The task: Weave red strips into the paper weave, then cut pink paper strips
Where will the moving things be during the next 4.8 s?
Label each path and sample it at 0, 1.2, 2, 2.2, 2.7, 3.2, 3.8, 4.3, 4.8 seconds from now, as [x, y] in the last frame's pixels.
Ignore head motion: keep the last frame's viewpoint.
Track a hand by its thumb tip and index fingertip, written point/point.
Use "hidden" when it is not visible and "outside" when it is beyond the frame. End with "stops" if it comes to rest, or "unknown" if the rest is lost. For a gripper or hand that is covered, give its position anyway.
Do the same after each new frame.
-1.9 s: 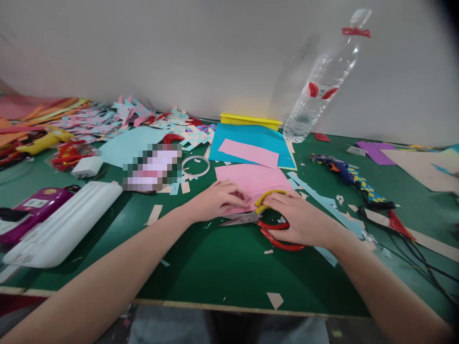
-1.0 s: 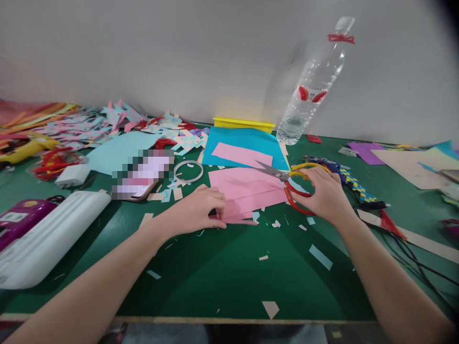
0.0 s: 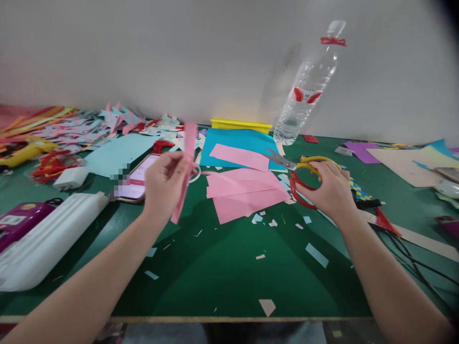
scissors with red and yellow handles: [296, 169] [282, 199] [277, 203] [272, 207] [271, 206] [271, 207] [269, 207] [267, 208] [263, 209]
narrow pink paper strip: [186, 173] [243, 198] [244, 202] [246, 204] [243, 202] stops
left hand: [194, 162]/[197, 163] [221, 194]/[226, 195] [227, 205]/[230, 202] [228, 204]/[232, 200] [228, 204]/[235, 198] [225, 204]/[246, 204] [225, 205]/[247, 202] [228, 205]/[248, 202] [229, 207]/[248, 202]
right hand: [297, 182]/[305, 165] [291, 212]/[284, 192] [285, 216]/[276, 200] [281, 218]/[271, 200] [285, 217]/[273, 198] [286, 218]/[272, 200] [284, 217]/[270, 200] [279, 217]/[267, 201] [277, 219]/[264, 205]

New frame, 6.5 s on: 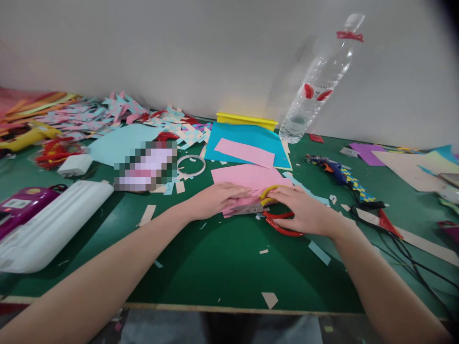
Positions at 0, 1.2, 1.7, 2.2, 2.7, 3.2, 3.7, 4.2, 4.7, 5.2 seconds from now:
scissors with red and yellow handles: [263, 209] [258, 214] [255, 215] [265, 211] [260, 209] [258, 210] [258, 211] [254, 211] stops
narrow pink paper strip: [243, 204] [237, 209] [229, 211] [233, 206] [233, 205] [232, 205] [231, 204] [231, 204] [228, 205] [227, 205]
left hand: [242, 200]/[255, 194] [235, 201]/[251, 192] [237, 201]/[249, 193] [228, 200]/[236, 202] [228, 203]/[241, 201] [225, 200]/[240, 200] [225, 199]/[239, 197] [225, 200]/[239, 199] [227, 201]/[238, 200] [227, 200]/[238, 190]
right hand: [275, 220]/[263, 204] [270, 226]/[258, 208] [266, 228]/[255, 209] [275, 222]/[264, 206] [270, 221]/[261, 207] [270, 222]/[259, 209] [270, 222]/[258, 207] [265, 222]/[256, 209] [263, 222]/[253, 209] [262, 220]/[254, 205]

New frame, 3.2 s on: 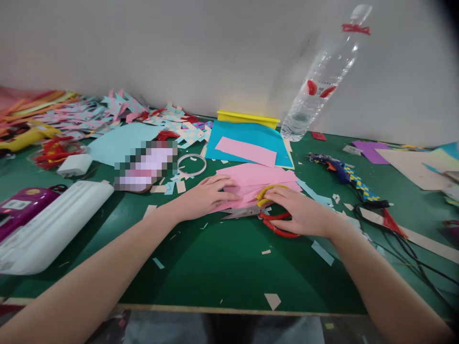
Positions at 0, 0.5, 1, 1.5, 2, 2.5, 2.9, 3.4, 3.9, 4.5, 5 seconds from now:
scissors with red and yellow handles: [260, 210] [260, 211] [256, 211] [253, 210] [252, 209] [251, 209] [245, 221] [291, 167] [290, 173] [293, 171] [298, 173]
narrow pink paper strip: [234, 204] [233, 204] [232, 204] [230, 205] [228, 205] [228, 205] [222, 206] [219, 204] [224, 203] [219, 196] hidden
left hand: [226, 200]/[242, 200] [227, 199]/[241, 197] [226, 200]/[241, 199] [228, 201]/[239, 200] [228, 200]/[239, 189] [230, 200]/[239, 191] [229, 201]/[238, 191] [223, 179]/[231, 180] [232, 210]/[233, 199] [225, 201]/[221, 196] [226, 194]/[232, 187]
right hand: [272, 222]/[261, 209] [272, 222]/[260, 207] [268, 222]/[258, 209] [265, 222]/[255, 209] [264, 220]/[256, 205] [264, 220]/[254, 204] [261, 232]/[248, 212] [289, 184]/[299, 167] [292, 183]/[304, 164] [296, 183]/[309, 166] [271, 198]/[268, 188]

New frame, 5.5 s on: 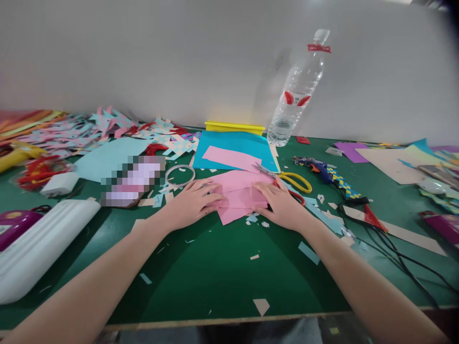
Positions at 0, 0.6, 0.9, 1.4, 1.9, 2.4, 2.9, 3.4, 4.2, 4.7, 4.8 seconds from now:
wide pink paper strip: [240, 198] [240, 195] [239, 190] [250, 190] [214, 183] [210, 187] [208, 187] [218, 199] [231, 208] [215, 195] [213, 194]
left hand: [217, 208]/[224, 200] [217, 206]/[226, 199] [211, 195]/[225, 185] [220, 187]/[235, 184] [209, 171]/[222, 163] [196, 171]/[208, 169] [198, 169]/[198, 174] [224, 190]/[225, 187] [232, 186]/[239, 188] [207, 180]/[210, 177] [204, 179]/[207, 176]
right hand: [255, 208]/[252, 186] [251, 204]/[249, 188] [256, 194]/[252, 175] [256, 192]/[250, 182] [236, 195]/[238, 197] [240, 201]/[232, 195] [238, 205]/[233, 205] [224, 215]/[225, 218] [233, 212]/[223, 216] [233, 211]/[226, 200] [234, 213]/[225, 202]

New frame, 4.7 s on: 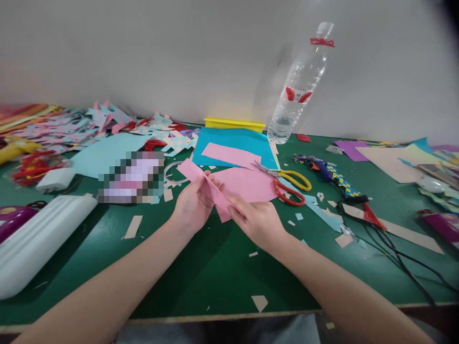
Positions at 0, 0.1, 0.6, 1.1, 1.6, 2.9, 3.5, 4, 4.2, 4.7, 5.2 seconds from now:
wide pink paper strip: [214, 191] [212, 190] [205, 189] [224, 227] [226, 221] [263, 177] [272, 184] [277, 183] [277, 183] [275, 183] [262, 181]
left hand: [206, 177]/[209, 173] [203, 175]/[206, 172] [195, 170]/[198, 168] [240, 214]/[243, 216] [245, 215]/[248, 209] [235, 197]/[231, 193] [233, 191]/[231, 189] [235, 192]/[236, 193] [234, 192]/[235, 194] [234, 192]/[235, 195] [231, 191]/[229, 194]
right hand: [232, 208]/[225, 196] [233, 209]/[224, 199] [232, 221]/[221, 207] [236, 196]/[230, 188] [242, 189]/[236, 189] [251, 181]/[251, 178] [240, 191]/[241, 185] [243, 186]/[243, 187] [244, 185]/[243, 187] [244, 185]/[242, 188] [249, 180]/[249, 183]

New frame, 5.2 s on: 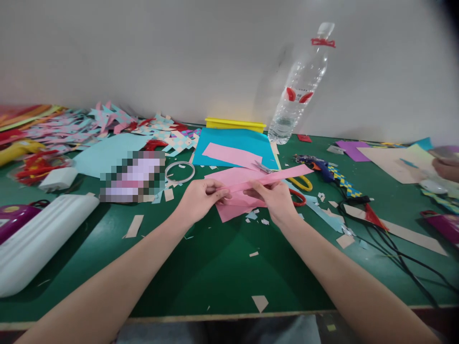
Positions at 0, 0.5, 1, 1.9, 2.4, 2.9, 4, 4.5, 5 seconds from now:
wide pink paper strip: [263, 181] [269, 181] [257, 182] [254, 181] [233, 207] [232, 207] [225, 245] [219, 238] [216, 236]
left hand: [231, 191]/[230, 194] [231, 197]/[229, 200] [235, 201]/[230, 212] [238, 203]/[231, 210] [241, 202]/[241, 215] [241, 205]/[239, 218] [247, 205]/[245, 215] [243, 205]/[240, 219] [242, 202]/[241, 215]
right hand: [250, 180]/[250, 183] [250, 182]/[249, 188] [244, 186]/[246, 192] [260, 174]/[262, 175] [248, 184]/[250, 191] [258, 174]/[258, 180] [245, 187]/[243, 189] [254, 178]/[251, 179] [245, 186]/[244, 189]

